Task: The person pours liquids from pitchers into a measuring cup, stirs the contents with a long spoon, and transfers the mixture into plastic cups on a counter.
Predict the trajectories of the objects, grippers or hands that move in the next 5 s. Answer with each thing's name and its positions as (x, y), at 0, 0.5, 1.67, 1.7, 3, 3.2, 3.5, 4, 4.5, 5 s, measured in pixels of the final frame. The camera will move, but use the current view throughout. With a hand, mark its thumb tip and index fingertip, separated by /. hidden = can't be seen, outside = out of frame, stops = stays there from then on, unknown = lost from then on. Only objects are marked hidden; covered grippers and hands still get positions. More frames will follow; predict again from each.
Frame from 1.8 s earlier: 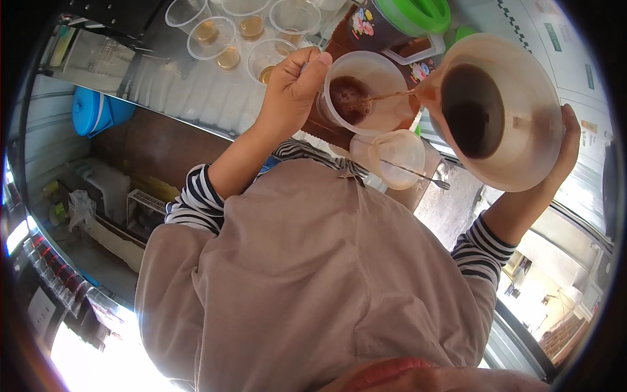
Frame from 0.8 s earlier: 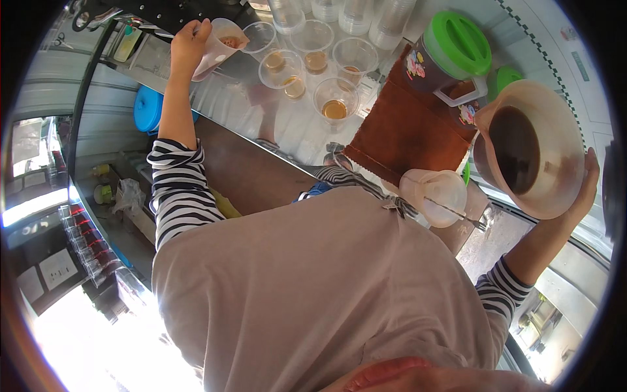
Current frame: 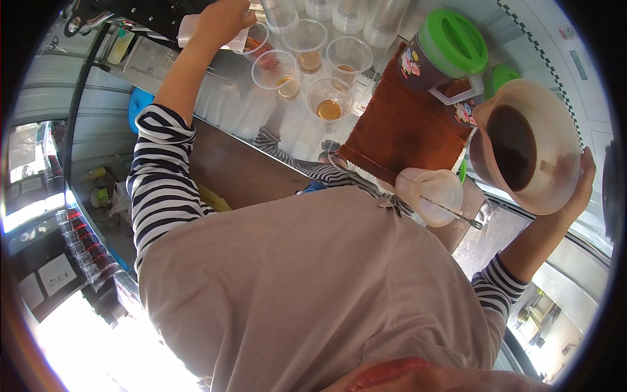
small translucent measuring cup: (216, 33) (209, 24) (403, 125) (402, 125) (392, 127) (310, 84) (241, 74) (237, 69) (231, 56) (254, 61)
left hand: (253, 12)/(238, 12) (176, 17)/(184, 19) (369, 85)/(359, 110) (369, 85)/(358, 110) (344, 83)/(349, 101) (256, 54)/(268, 64) (220, 45)/(213, 61) (236, 43)/(224, 50) (280, 45)/(269, 42) (211, 51)/(223, 51)
right hand: (584, 153)/(573, 144) (588, 151)/(578, 142) (590, 120)/(581, 122) (592, 122)/(582, 125) (578, 147)/(584, 130) (584, 152)/(583, 137) (587, 153)/(581, 140) (587, 157)/(581, 143) (586, 149)/(576, 142) (578, 148)/(585, 134)

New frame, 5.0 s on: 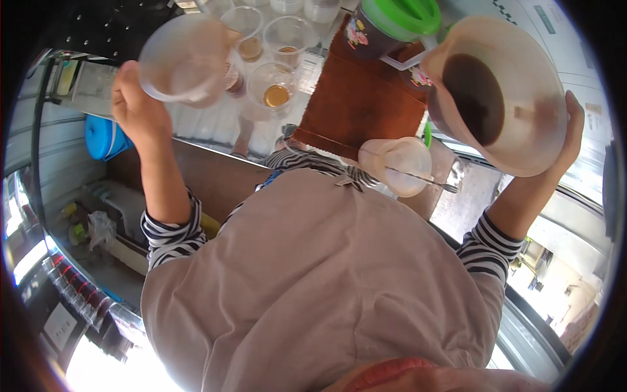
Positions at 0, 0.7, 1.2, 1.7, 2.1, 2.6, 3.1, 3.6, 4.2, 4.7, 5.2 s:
large translucent pitcher: (498, 96) (484, 110) (496, 109) (493, 108) (493, 109) (488, 106) (490, 113) (490, 112) (495, 110) (481, 106) (487, 108)
small translucent measuring cup: (186, 62) (353, 111) (351, 111) (352, 110) (352, 113) (246, 96) (234, 93) (220, 75) (236, 74) (350, 106) (353, 111)
left hand: (141, 62)/(154, 59) (313, 73)/(304, 102) (310, 77)/(302, 105) (309, 77)/(302, 104) (306, 79)/(299, 106) (210, 76)/(214, 93) (228, 70)/(213, 84) (283, 59)/(269, 58) (224, 51)/(213, 62) (304, 71)/(308, 89) (314, 78)/(305, 103)
right hand: (553, 104)/(560, 90) (563, 81)/(554, 78) (577, 91)/(561, 97) (569, 88)/(555, 95) (546, 107)/(562, 88) (551, 112)/(551, 94) (545, 117)/(550, 99) (557, 114)/(550, 97) (560, 114)/(551, 99) (564, 87)/(561, 77) (563, 84)/(555, 80)

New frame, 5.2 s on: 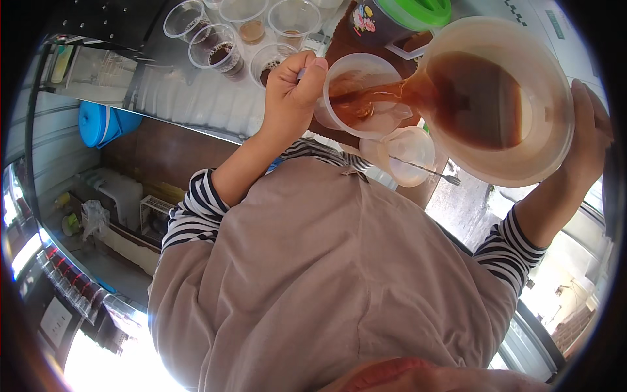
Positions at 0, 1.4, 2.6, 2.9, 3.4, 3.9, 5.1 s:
large translucent pitcher: (495, 101) (506, 94) (502, 98) (506, 99) (519, 95) (494, 87) (503, 90)
small translucent measuring cup: (362, 95) (333, 43) outside outside (353, 59) (374, 83) (373, 82)
left hand: (322, 59)/(311, 85) (281, 2)/(278, 30) outside outside (292, 9)/(296, 29) (339, 41)/(325, 67) (331, 40)/(318, 67)
right hand: (572, 85)/(563, 81) (552, 106)/(559, 90) (557, 108)/(545, 101) (560, 109)/(549, 102) (585, 107)/(577, 95) (566, 70)/(565, 62) (566, 98)/(569, 82)

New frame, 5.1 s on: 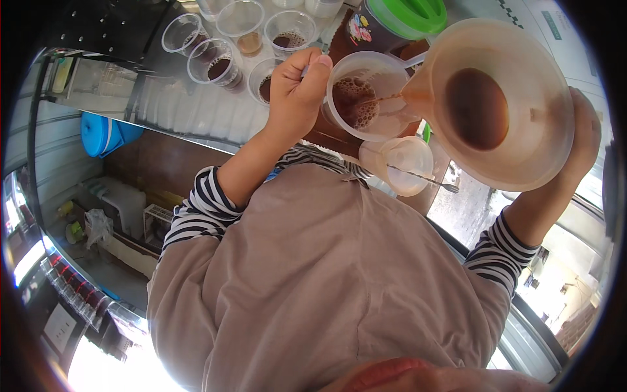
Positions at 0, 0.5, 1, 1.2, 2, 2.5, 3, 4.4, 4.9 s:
large translucent pitcher: (496, 104) (508, 99) (502, 108) (500, 107) (456, 95) (425, 92) (419, 96) stops
small translucent measuring cup: (368, 96) (224, 9) (205, 7) (187, 9) outside (360, 128) (350, 121) stops
clear plastic cup: (216, 65) (216, 65) (216, 65) (216, 65) (216, 65) (216, 65) (216, 65) (127, 190) (77, 268)
clear plastic cup: (263, 82) (263, 82) (263, 82) (263, 82) (263, 82) (263, 82) (263, 82) (270, 106) (64, 176)
left hand: (326, 56)/(314, 83) outside outside outside outside (327, 104)/(330, 115) (304, 122)/(301, 120) (153, 190)/(134, 167) (87, 250)/(78, 256)
right hand: (563, 103)/(566, 87) (555, 107)/(549, 96) (550, 126)/(540, 116) (547, 128)/(538, 119) (488, 111)/(480, 107) (459, 105)/(452, 101) (494, 141)/(493, 132) (282, 90)/(311, 73) (87, 165)/(79, 148)

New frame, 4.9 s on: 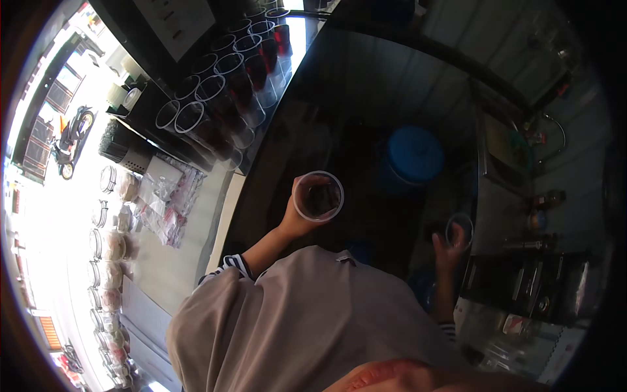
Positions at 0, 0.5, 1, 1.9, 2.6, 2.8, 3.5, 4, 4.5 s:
clear plastic cup: (487, 359) (487, 359) (487, 359) (487, 359) (487, 359) (487, 359) (487, 359) (483, 362) (432, 284)
clear plastic cup: (318, 197) (280, 160) (288, 158) hidden hidden hidden hidden hidden hidden
clear plastic cup: (457, 233) (310, 18) (291, 34) hidden hidden hidden hidden hidden hidden
clear plastic cup: (478, 377) (478, 377) (478, 377) (478, 377) (478, 377) (478, 377) (478, 377) (475, 385) (483, 310)
left hand: (335, 215)/(324, 182) (295, 161)/(273, 150) (302, 160)/(284, 154) (246, 165)/(231, 163) (225, 167)/(209, 172) (240, 174)/(226, 174) (461, 328)/(479, 312) (477, 374)/(488, 356) (428, 299)/(436, 268)
right hand: (435, 237)/(453, 225) (304, 29)/(314, 18) (289, 28)/(296, 15) (374, 283)/(375, 281) (374, 291)/(376, 289) (371, 290)/(375, 288) (454, 364)/(459, 372) (474, 371)/(474, 378) (467, 302)/(484, 300)

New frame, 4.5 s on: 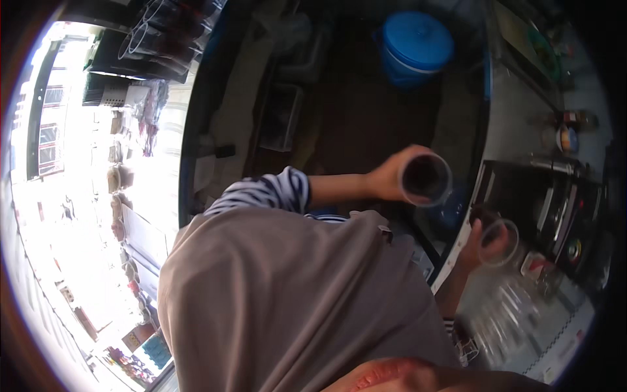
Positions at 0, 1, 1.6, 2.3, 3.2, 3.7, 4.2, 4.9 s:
clear plastic cup: (424, 178) (192, 96) (199, 97) hidden hidden hidden hidden hidden
clear plastic cup: (462, 350) (462, 350) (462, 350) (462, 350) (450, 236) (242, 88) hidden hidden
clear plastic cup: (494, 238) (218, 70) (225, 67) (225, 67) hidden hidden hidden hidden
left hand: (421, 201)/(432, 158) (204, 87)/(192, 89) (209, 98)/(199, 99) (316, 126)/(294, 111) (190, 83)/(166, 73) (200, 103)/(182, 72) (202, 98)/(182, 74) (193, 83)/(182, 67)
right hand: (475, 221)/(497, 224) (223, 78)/(226, 65) (243, 93)/(248, 71) (462, 308)/(455, 329) (431, 212)/(458, 212) (235, 101)/(236, 82) (227, 96)/(228, 81) (365, 218)/(372, 209)

